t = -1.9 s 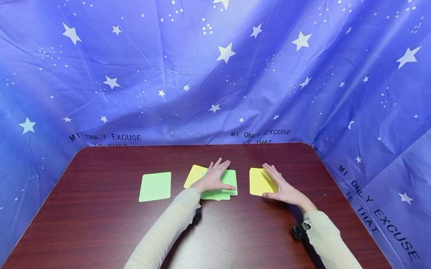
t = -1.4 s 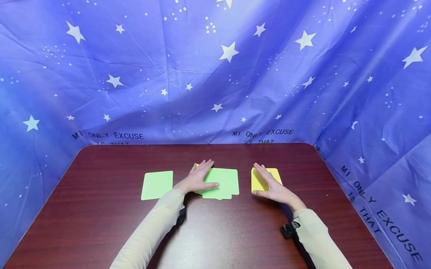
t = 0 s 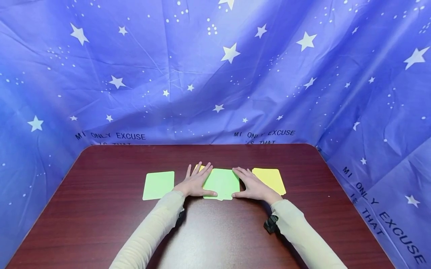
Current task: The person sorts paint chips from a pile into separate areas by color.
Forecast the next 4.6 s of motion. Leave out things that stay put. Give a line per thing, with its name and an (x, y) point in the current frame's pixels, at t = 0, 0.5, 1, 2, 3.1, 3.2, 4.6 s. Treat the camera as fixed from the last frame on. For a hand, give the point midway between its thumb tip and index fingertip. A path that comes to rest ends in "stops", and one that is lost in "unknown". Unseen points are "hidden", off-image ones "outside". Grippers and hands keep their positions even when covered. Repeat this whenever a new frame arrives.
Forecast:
green paint chip: (224, 182) (224, 181) (223, 179) (209, 177) (178, 180) (175, 180) (158, 190)
right hand: (235, 183) (235, 182) (236, 180) (222, 179) (192, 180) (189, 180) (176, 189)

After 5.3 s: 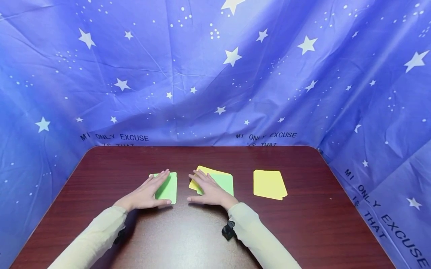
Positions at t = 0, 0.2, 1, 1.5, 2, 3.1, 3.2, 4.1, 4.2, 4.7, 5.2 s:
green paint chip: (219, 188) (219, 188) (219, 188) (219, 188) (220, 188) (219, 184) (219, 183) (216, 180) (214, 180) (204, 181) (193, 183)
left hand: (171, 187) (177, 188) (200, 186) (211, 184) (213, 186) (211, 184) (210, 184) (206, 181) (205, 181) (194, 181) (183, 184)

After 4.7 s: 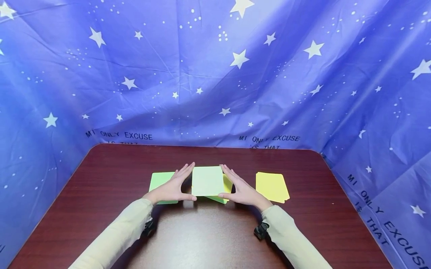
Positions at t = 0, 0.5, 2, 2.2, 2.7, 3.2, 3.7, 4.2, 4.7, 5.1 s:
green paint chip: (207, 181) (196, 183) (163, 188) (159, 189) (154, 194) stops
left hand: (197, 181) (186, 183) (154, 190) (151, 190) (145, 189) (165, 189) unknown
right hand: (223, 181) (212, 182) (177, 187) (174, 187) (180, 188) (194, 185) (208, 185) (221, 184) (230, 185) (232, 187)

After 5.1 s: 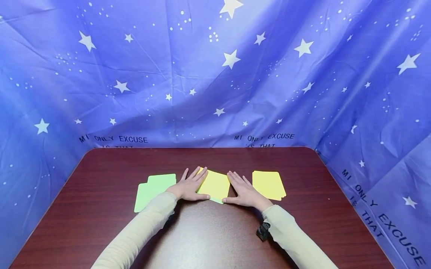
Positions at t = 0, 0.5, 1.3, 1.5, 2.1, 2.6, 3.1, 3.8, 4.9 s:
yellow paint chip: (215, 185) (215, 187) (216, 187) (216, 184) (222, 181) (229, 182) (237, 182) (256, 184) (274, 187)
left hand: (212, 184) (211, 187) (209, 186) (209, 183) (214, 180) (221, 180) (230, 180) (248, 181) (241, 183)
right hand: (228, 187) (228, 189) (228, 187) (230, 184) (237, 183) (245, 185) (253, 185) (271, 187) (275, 187)

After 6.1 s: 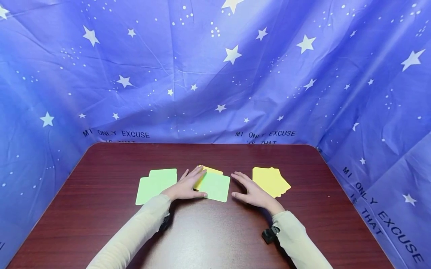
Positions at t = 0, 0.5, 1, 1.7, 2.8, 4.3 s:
green paint chip: (214, 187) (215, 186) (215, 185) (216, 179) (217, 170) (191, 172)
left hand: (209, 183) (209, 185) (209, 184) (211, 180) (211, 171) (183, 175)
right hand: (235, 185) (228, 188) (227, 188) (228, 184) (230, 174) (207, 177)

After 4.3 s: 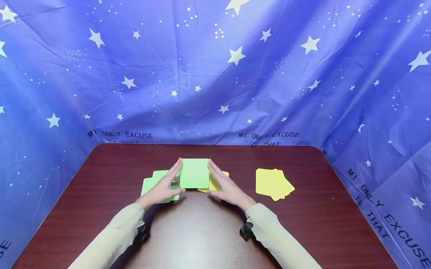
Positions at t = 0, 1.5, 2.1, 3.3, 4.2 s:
green paint chip: (195, 173) (176, 175) (168, 175) (160, 176) (160, 176)
left hand: (186, 176) (167, 177) (160, 177) (142, 182) (169, 182)
right hand: (210, 178) (191, 179) (183, 179) (176, 186) (202, 187)

